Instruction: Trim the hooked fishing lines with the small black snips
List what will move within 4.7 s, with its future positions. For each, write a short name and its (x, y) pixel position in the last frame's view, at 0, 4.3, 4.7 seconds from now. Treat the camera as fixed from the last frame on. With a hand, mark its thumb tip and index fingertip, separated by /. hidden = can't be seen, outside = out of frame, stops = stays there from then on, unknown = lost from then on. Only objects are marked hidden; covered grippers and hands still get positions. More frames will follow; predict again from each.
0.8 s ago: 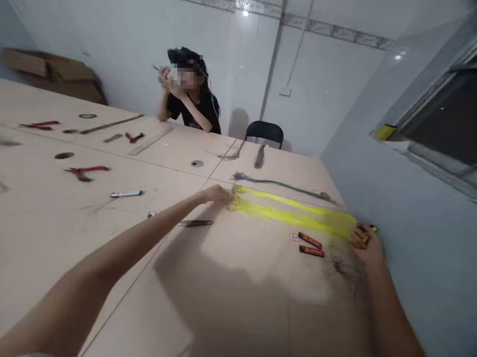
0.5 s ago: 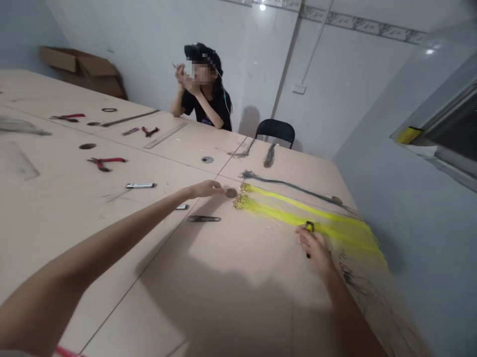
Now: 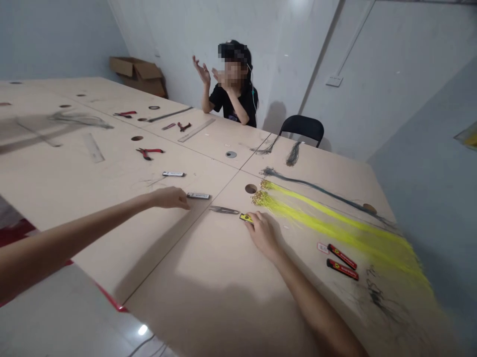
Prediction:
yellow lighter: (246, 218) (241, 196) (241, 196)
left hand: (190, 208)/(180, 208) (269, 227)/(267, 228) (269, 226)/(266, 229)

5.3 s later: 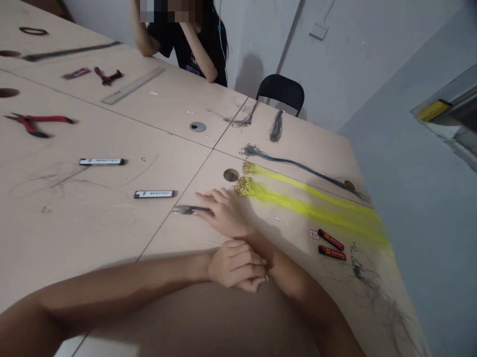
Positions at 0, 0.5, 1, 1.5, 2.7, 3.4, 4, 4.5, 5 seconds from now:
small black snips: (191, 210) (229, 189) (270, 197) (275, 199) stops
thin hooked fishing line: (266, 279) (264, 275) (252, 201) stops
left hand: (267, 278)/(266, 278) (263, 264)/(263, 264) (247, 202)/(244, 206) (248, 204)/(246, 206) (247, 199)/(247, 204) (249, 200)/(245, 204) (249, 202)/(246, 207) (248, 200)/(246, 204) (250, 199)/(248, 203)
right hand: (196, 212)/(196, 201) (227, 195)/(226, 191) (257, 195)/(260, 190) (254, 197)/(258, 188) (253, 201)/(255, 192) (252, 199)/(257, 193) (253, 200)/(258, 190) (254, 199)/(259, 189) (256, 198)/(264, 194)

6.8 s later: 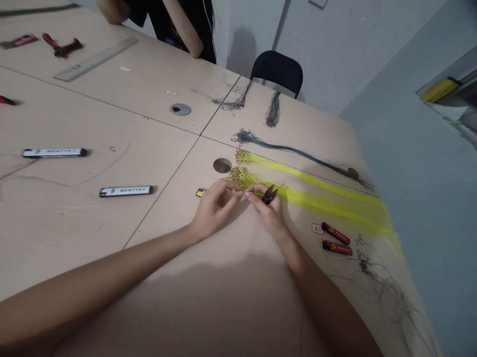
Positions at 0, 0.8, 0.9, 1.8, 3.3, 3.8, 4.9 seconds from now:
small black snips: hidden (268, 195) (268, 197) (266, 198) outside (290, 229) (271, 209)
thin hooked fishing line: (244, 193) (244, 195) (243, 195) (242, 199) (239, 200) (253, 210) (250, 205)
left hand: (242, 192)/(240, 195) (239, 195)/(236, 201) (239, 195)/(236, 201) (242, 196)/(232, 203) (239, 201)/(235, 207) (250, 207)/(244, 210) (247, 204)/(243, 208)

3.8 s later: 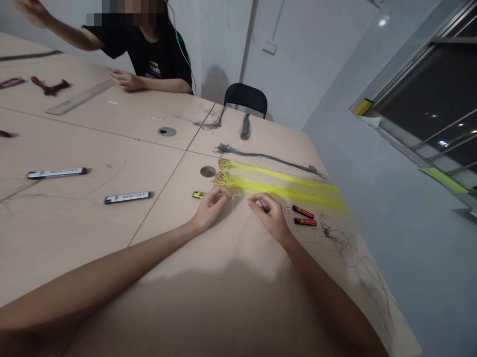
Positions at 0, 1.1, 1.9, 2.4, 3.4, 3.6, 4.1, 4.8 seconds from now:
small black snips: (262, 205) (248, 196) stops
right hand: (249, 204)/(249, 205) (236, 194)/(237, 198) (237, 194)/(239, 199) (235, 197)/(239, 202) (237, 194)/(237, 199) (235, 194)/(238, 199) (235, 193)/(236, 195) (237, 196)/(240, 200)

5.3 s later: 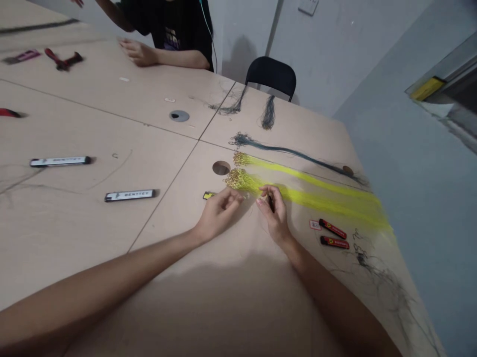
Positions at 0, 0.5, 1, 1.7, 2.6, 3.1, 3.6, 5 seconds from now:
small black snips: (271, 202) (258, 204) (251, 202) (265, 204) (265, 203) (267, 201) (269, 201) (264, 211)
left hand: (242, 197)/(239, 205) (242, 196)/(239, 204) (241, 195)/(239, 204) (244, 198)/(239, 207) (247, 198)/(244, 205) (248, 199)/(244, 206) (251, 205)/(246, 211) (249, 201)/(242, 207)
right hand: (257, 199)/(259, 192) (252, 206)/(247, 192) (250, 208)/(244, 199) (252, 201)/(256, 209) (251, 201)/(255, 207) (252, 201)/(254, 205) (253, 198)/(257, 204) (253, 207)/(248, 201)

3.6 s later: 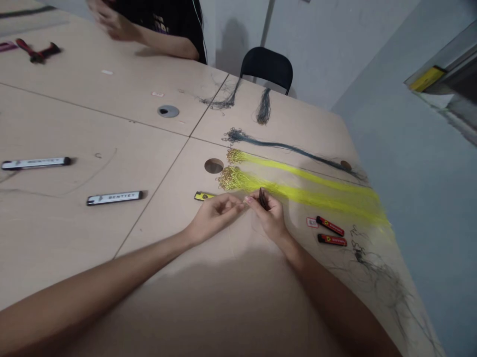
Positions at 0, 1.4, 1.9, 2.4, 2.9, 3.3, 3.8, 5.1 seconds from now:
small black snips: (263, 200) (258, 211) (262, 205) (261, 204) (261, 203) (259, 204) (259, 200) (256, 198)
right hand: (246, 198)/(251, 204) (246, 208)/(241, 202) (251, 205)/(251, 196) (246, 202)/(248, 205) (248, 201)/(250, 203) (246, 201)/(247, 204) stops

